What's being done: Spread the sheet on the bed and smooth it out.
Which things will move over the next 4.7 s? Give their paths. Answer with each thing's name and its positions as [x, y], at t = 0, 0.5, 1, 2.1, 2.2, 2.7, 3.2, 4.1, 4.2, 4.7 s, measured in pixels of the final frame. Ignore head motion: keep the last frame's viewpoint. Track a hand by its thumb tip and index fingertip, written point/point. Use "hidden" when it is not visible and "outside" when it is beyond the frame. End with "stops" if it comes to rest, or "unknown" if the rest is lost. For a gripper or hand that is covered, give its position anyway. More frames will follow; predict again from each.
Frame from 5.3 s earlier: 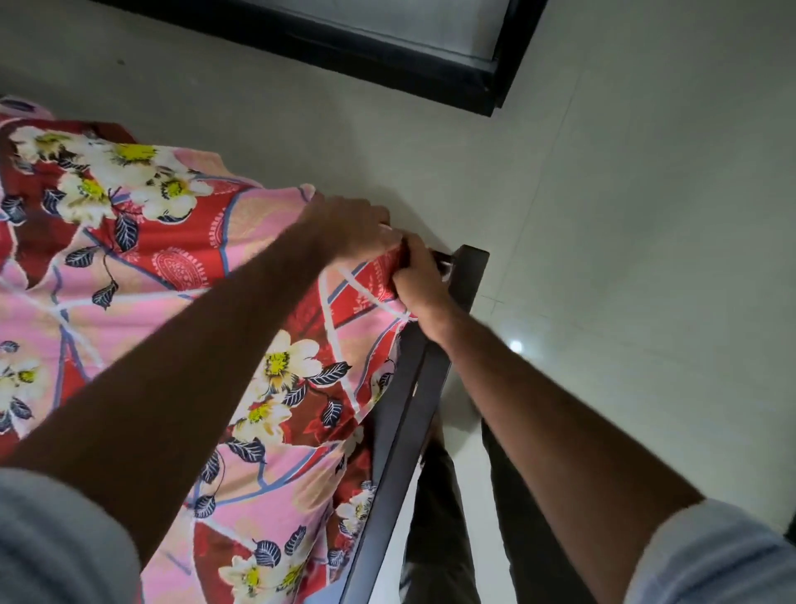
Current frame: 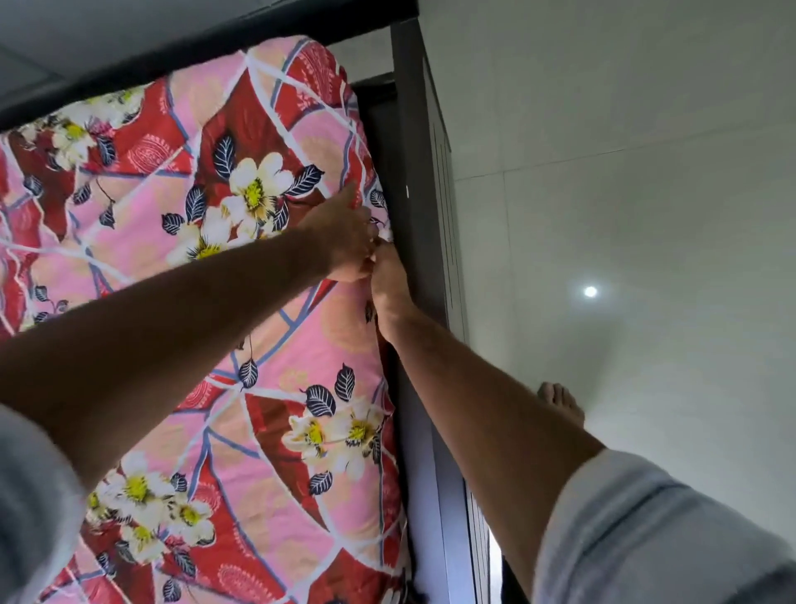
pink and red floral bedsheet: [224, 386] [257, 345] [231, 374] [97, 443] [65, 468] [109, 454] [128, 375] [26, 197] [31, 196] [63, 236]
right hand: [373, 250]/[351, 246] [377, 292]/[371, 289] [399, 547]/[395, 530] [358, 390]/[369, 398] [351, 399]/[331, 371] [417, 468]/[404, 464] [253, 258]/[193, 248] outside/[282, 14] [252, 5]/[261, 19] [166, 82]/[195, 97]

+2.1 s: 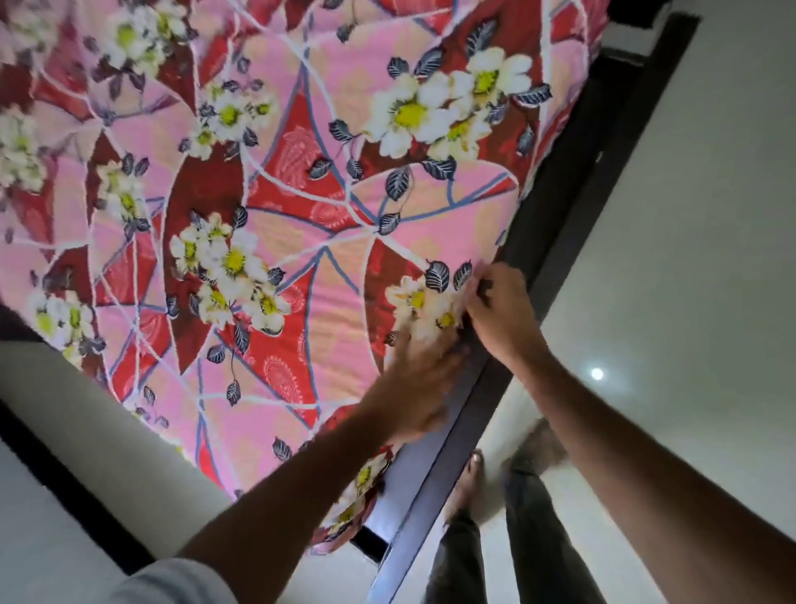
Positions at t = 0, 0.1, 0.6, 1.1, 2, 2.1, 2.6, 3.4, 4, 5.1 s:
pink and red floral bedsheet: [261, 199] [242, 199] [247, 218] [295, 168] outside outside [321, 25] outside outside [322, 10]
left hand: [444, 410]/[469, 365] [444, 430]/[481, 407] [345, 304]/[320, 276] [344, 304]/[321, 278] outside outside outside outside outside outside
right hand: [471, 286]/[471, 299] [467, 288]/[465, 257] [489, 366]/[471, 363] [455, 135]/[412, 98] outside outside outside outside outside outside

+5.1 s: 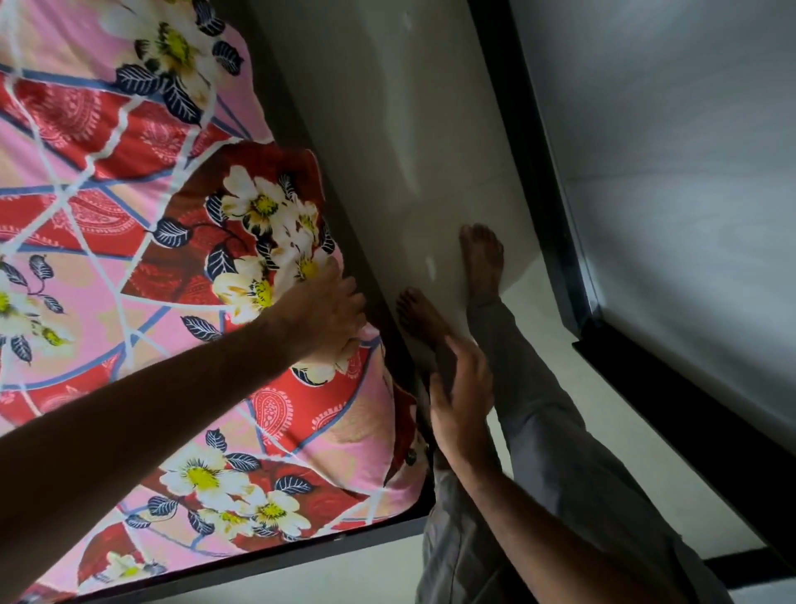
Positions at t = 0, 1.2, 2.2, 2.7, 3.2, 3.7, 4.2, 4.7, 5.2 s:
pink and red floral bedsheet: [174, 299] [182, 306] [158, 291] [55, 210] outside outside outside outside outside
left hand: [354, 337]/[351, 307] [390, 381]/[366, 357] [401, 400]/[393, 378] [197, 47]/outside [228, 31]/outside outside outside outside unknown
right hand: [439, 374]/[450, 340] [384, 393]/[385, 379] [416, 388]/[409, 398] [239, 58]/[234, 111] [238, 51]/[243, 58] outside outside outside unknown

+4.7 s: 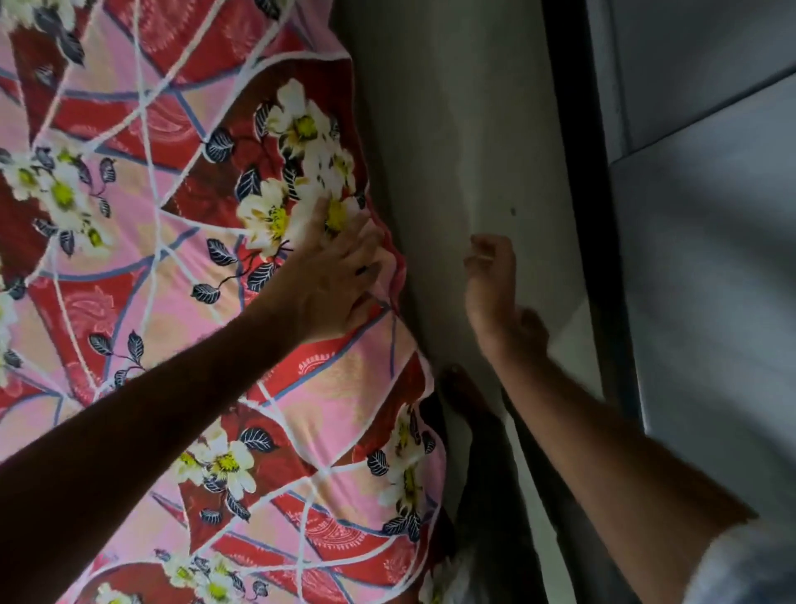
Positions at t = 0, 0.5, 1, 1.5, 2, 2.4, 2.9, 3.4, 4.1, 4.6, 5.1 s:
pink and red floral bedsheet: [193, 311] [222, 313] [247, 314] [262, 329] [263, 392] [259, 372] [212, 287] [162, 238] [138, 159] [139, 82] [161, 69]

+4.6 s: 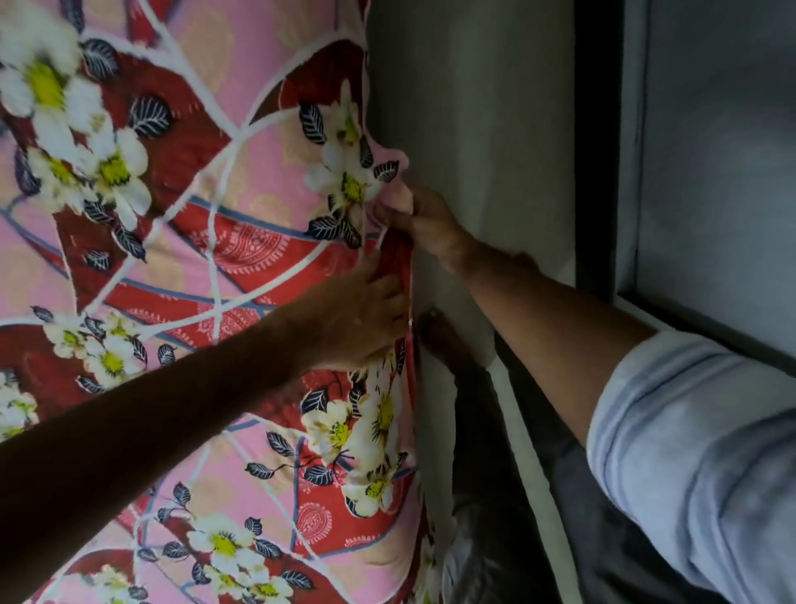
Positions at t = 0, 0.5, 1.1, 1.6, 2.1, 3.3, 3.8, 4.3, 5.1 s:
pink and red floral bedsheet: [205, 299] [228, 288] [233, 269] [210, 199] [151, 95] [180, 14] [171, 5] outside [163, 29]
left hand: [387, 344]/[392, 312] [400, 356]/[400, 322] [403, 352]/[388, 319] [387, 180]/[397, 141] [340, 25]/outside [362, 144]/[352, 128] [368, 129]/[396, 105] [344, 86]/[359, 71] [379, 215]/[367, 191]
right hand: [377, 216]/[375, 208] [414, 391]/[404, 382] [394, 403]/[382, 395] [437, 227]/[422, 231] [383, 88]/[399, 96] [356, 180]/[341, 189] [502, 63]/[486, 64] [416, 174]/[416, 195] [370, 247]/[360, 244]

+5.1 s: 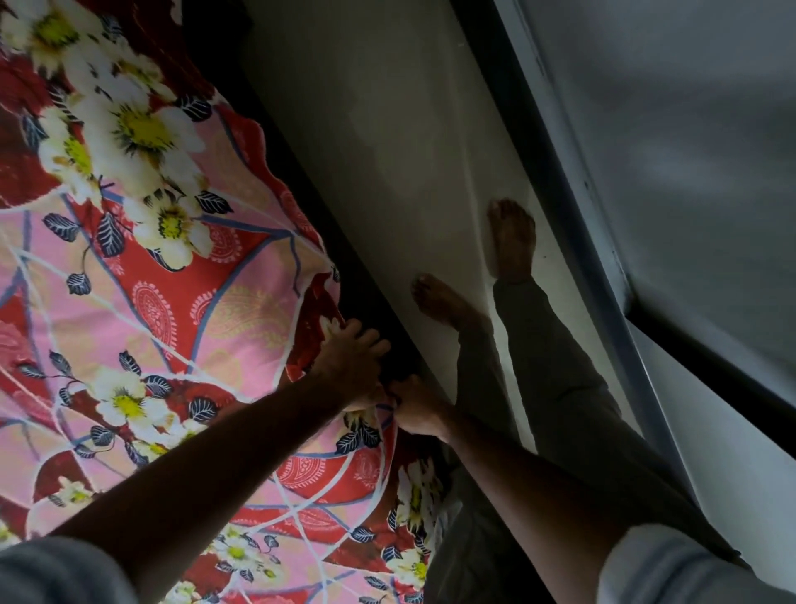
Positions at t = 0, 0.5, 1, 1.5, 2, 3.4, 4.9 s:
pink and red floral bedsheet: [187, 336] [83, 303] [52, 275] [65, 241] [77, 211] [35, 185] outside
left hand: [386, 390]/[369, 361] [312, 291]/[324, 271] [145, 108]/[133, 68] [214, 185]/[219, 174] [241, 198]/[252, 176] [148, 56]/[177, 40] outside
right hand: [388, 411]/[379, 398] [388, 282]/[380, 271] [216, 154]/[241, 173] [237, 144]/[244, 144] [258, 187]/[252, 185] [205, 99]/[184, 95] [209, 33]/[179, 19]

